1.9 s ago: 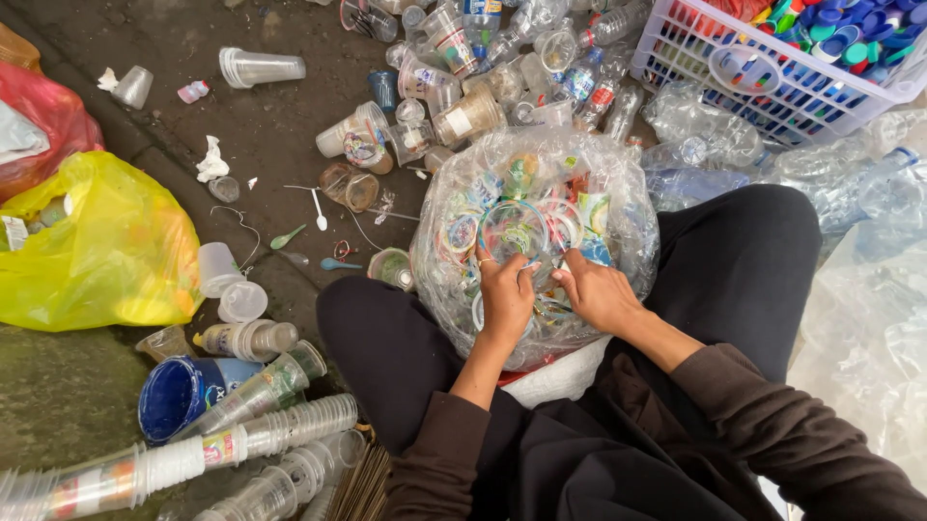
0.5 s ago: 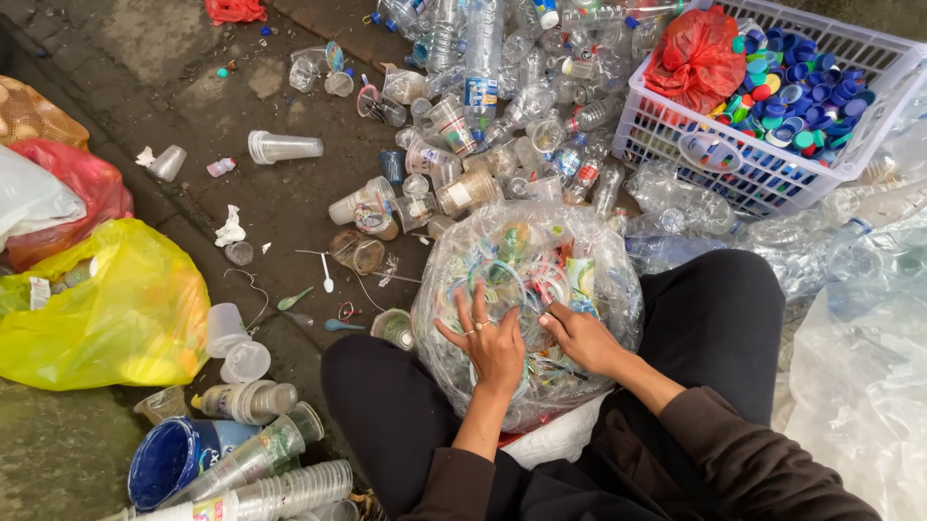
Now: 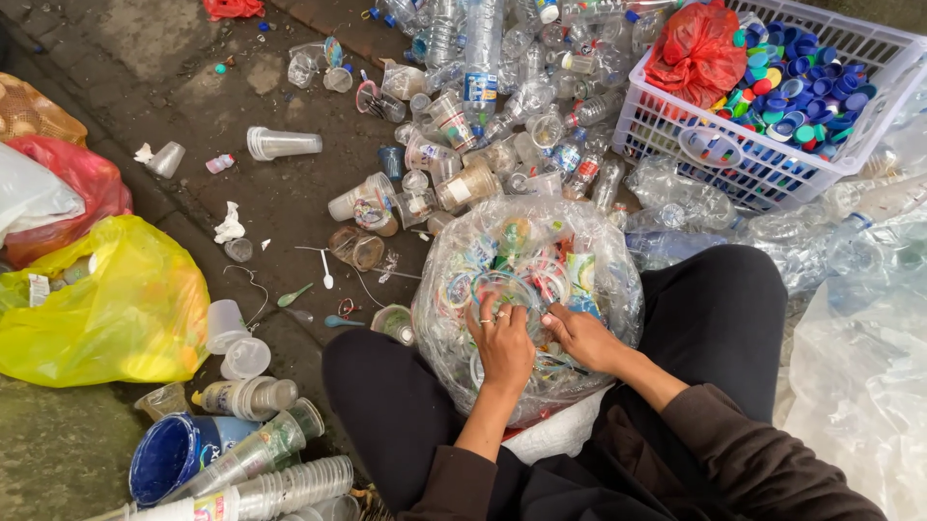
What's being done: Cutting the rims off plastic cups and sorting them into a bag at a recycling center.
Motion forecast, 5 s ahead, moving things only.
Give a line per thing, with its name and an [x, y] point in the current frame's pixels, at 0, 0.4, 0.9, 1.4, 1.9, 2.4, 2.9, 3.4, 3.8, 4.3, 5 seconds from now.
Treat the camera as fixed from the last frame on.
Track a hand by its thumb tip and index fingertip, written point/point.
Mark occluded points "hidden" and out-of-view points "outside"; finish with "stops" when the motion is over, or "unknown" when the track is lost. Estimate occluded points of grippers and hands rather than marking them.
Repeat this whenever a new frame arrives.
clear plastic cup: [504, 301] [505, 302] [500, 306] [500, 308] [510, 308] [520, 311] [513, 316] [504, 316] [506, 318] [519, 325] [519, 328]
left hand: [520, 322]/[522, 313] [522, 319]/[520, 312] [515, 316]/[511, 310] [515, 322]/[519, 317] [523, 328]/[523, 321] [539, 337]/[520, 297] [533, 346]/[508, 288] [523, 347]/[501, 291] [528, 351]/[501, 291] [533, 360]/[518, 306] [521, 344]/[509, 303]
right hand: [545, 317]/[553, 321] [546, 318]/[555, 325] [549, 318]/[555, 332] [541, 327]/[557, 329] [548, 319]/[552, 291] [561, 303]/[544, 279] [563, 317]/[548, 280] [564, 325]/[548, 285] [561, 322]/[545, 286] [564, 326]/[545, 294] [561, 322]/[542, 297]

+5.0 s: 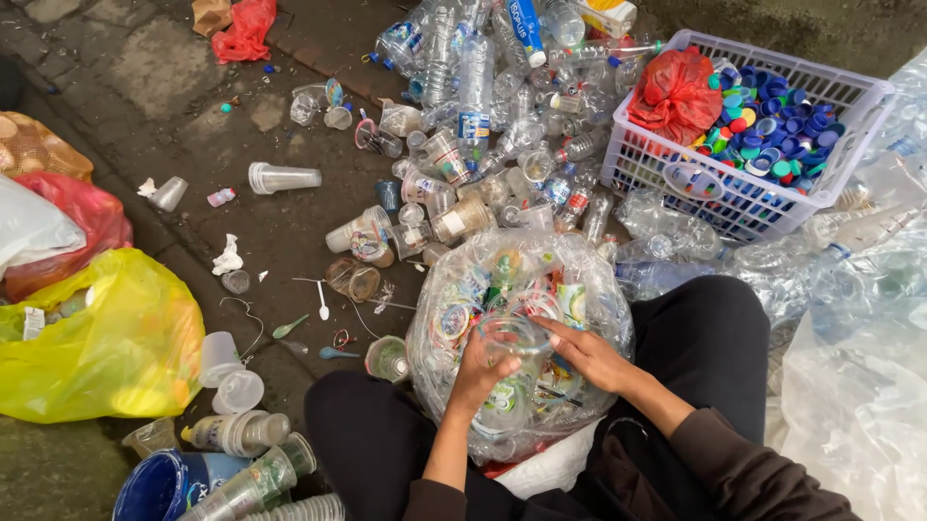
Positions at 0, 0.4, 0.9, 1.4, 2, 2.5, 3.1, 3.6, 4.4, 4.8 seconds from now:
clear plastic cup: [511, 347] [500, 342] [499, 351] [506, 360] [506, 357] [515, 373] [511, 371] [512, 372] [510, 358] [501, 342]
red and black utility knife: hidden hidden hidden hidden hidden hidden hidden [552, 353] [545, 331] [537, 331]
left hand: [514, 362]/[501, 323] [524, 366]/[492, 319] [511, 384]/[493, 325] [513, 393]/[511, 339] [514, 380]/[507, 336] [503, 382]/[525, 354] [498, 385]/[514, 354] [504, 395]/[521, 358] [507, 378]/[517, 339] [523, 348]/[501, 343]
right hand: [551, 339]/[532, 316] [554, 346]/[538, 324] [553, 359]/[532, 323] [550, 361]/[532, 327] [548, 347]/[537, 325] [551, 353]/[534, 341] [547, 361]/[526, 335] [551, 364]/[534, 342] [543, 340]/[538, 327] [532, 338]/[536, 321]

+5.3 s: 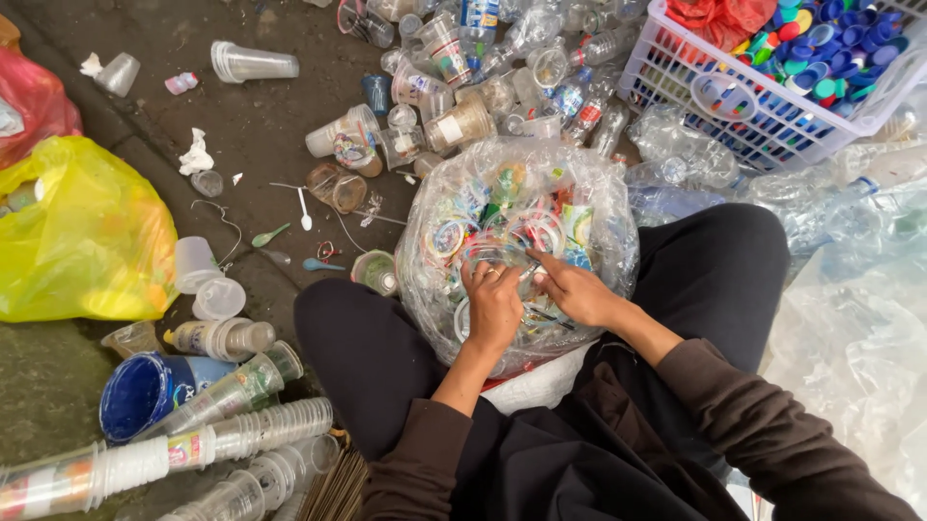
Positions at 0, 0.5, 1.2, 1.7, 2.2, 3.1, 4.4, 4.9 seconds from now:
clear plastic cup: [501, 265] [511, 252] [486, 261] [501, 253] [497, 261] [506, 264] [500, 289] [507, 299]
red and black utility knife: [537, 271] [559, 237] [613, 249] [546, 271] [540, 271] hidden hidden hidden
left hand: [513, 280]/[521, 270] [516, 281]/[514, 277] [508, 278]/[471, 236] [508, 264]/[513, 259] [510, 268]/[512, 266] [516, 270]/[500, 254] [495, 317]/[523, 266] [493, 324]/[535, 284]
right hand: [537, 278]/[531, 246] [558, 243]/[554, 236] [589, 222]/[597, 219] [541, 275]/[550, 259] [532, 279]/[542, 263] [539, 252]/[537, 232] [553, 282]/[538, 264] [556, 289]/[536, 261]

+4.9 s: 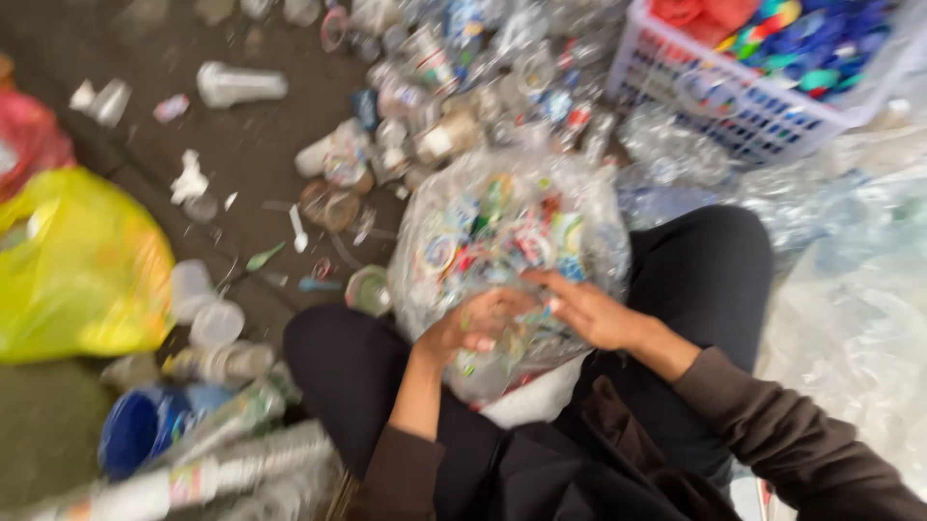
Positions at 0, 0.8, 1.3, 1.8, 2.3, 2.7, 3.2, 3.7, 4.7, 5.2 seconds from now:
clear plastic cup: [500, 318] [504, 273] [495, 274] [494, 277] [493, 270] [500, 270] [525, 227] [245, 308] hidden hidden
red and black utility knife: hidden hidden hidden hidden hidden [555, 273] [580, 260] [600, 264] [599, 267] [606, 269]
left hand: [487, 346]/[528, 301] [503, 290]/[476, 238] [502, 290]/[511, 280] [507, 297]/[511, 293] [501, 294]/[508, 285] [490, 282]/[486, 273] [478, 272]/[437, 230] [305, 310]/[191, 329] unknown
right hand: [549, 306]/[528, 277] [553, 262]/[551, 241] [532, 286]/[528, 242] [533, 287]/[523, 256] [526, 293]/[521, 249] [534, 281]/[535, 242] [537, 273]/[563, 239] [573, 238]/[568, 224] [568, 248]/[572, 234] [573, 253]/[587, 204]

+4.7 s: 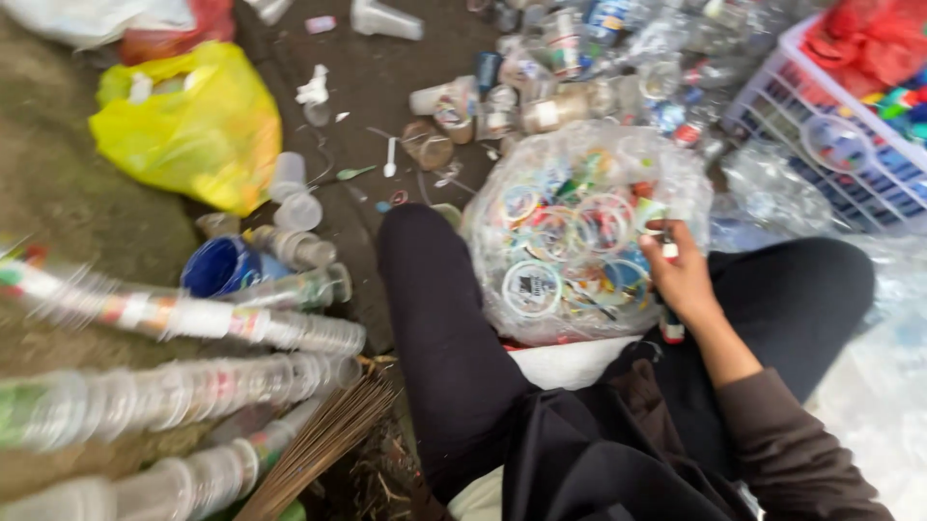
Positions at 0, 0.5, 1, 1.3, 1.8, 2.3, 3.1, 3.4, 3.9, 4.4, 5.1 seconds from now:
red and black utility knife: [669, 268] [677, 270] [677, 271] [668, 275] [668, 260] [662, 256] [658, 252] [658, 256] [671, 221] [715, 232] [590, 240]
plastic cup with green label: [445, 217] [445, 217] [445, 217] [445, 217] [447, 218] [448, 228] [451, 230] [446, 237] [464, 154] [503, 161] [553, 160]
clear pink-rimmed cup with leaf print: hidden hidden hidden hidden hidden hidden hidden hidden hidden [500, 192] [589, 195]
right hand: [644, 240]/[651, 230] [648, 246]/[678, 203] [649, 243]/[659, 220] [643, 252]/[648, 229] [642, 249]/[648, 233] [635, 249]/[639, 236] [634, 243]/[639, 229] [636, 251]/[641, 236] [655, 197]/[663, 175] [683, 228]/[726, 144] [572, 238]/[580, 224]

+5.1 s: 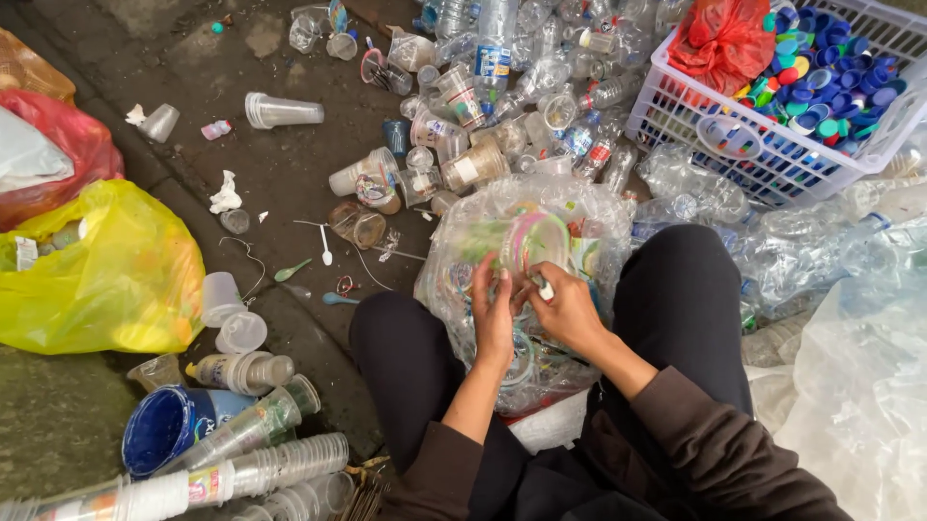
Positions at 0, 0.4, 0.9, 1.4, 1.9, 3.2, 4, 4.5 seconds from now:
red and black utility knife: [543, 288] [538, 300] [547, 292] [547, 292] [548, 292] [552, 283] [660, 281] [625, 294]
plastic cup with green label: [490, 246] [443, 273] [462, 260] [467, 258] [473, 256] [469, 249] [342, 283] [374, 317]
clear pink-rimmed cup with leaf print: [530, 243] [486, 266] [507, 260] [513, 261] [516, 260] [521, 255] [610, 223] [564, 239]
left hand: [505, 274]/[496, 255] [518, 284]/[514, 271] [533, 278]/[519, 265] [538, 279]/[529, 265] [537, 278]/[529, 259] [537, 271]/[524, 255] [353, 291]/[374, 293] [434, 270]/[419, 267]
right hand: [526, 291]/[529, 274] [524, 300]/[519, 284] [532, 295]/[539, 280] [532, 294]/[542, 282] [530, 293]/[541, 281] [532, 287]/[542, 278] [635, 252]/[651, 260] [589, 280]/[601, 282]

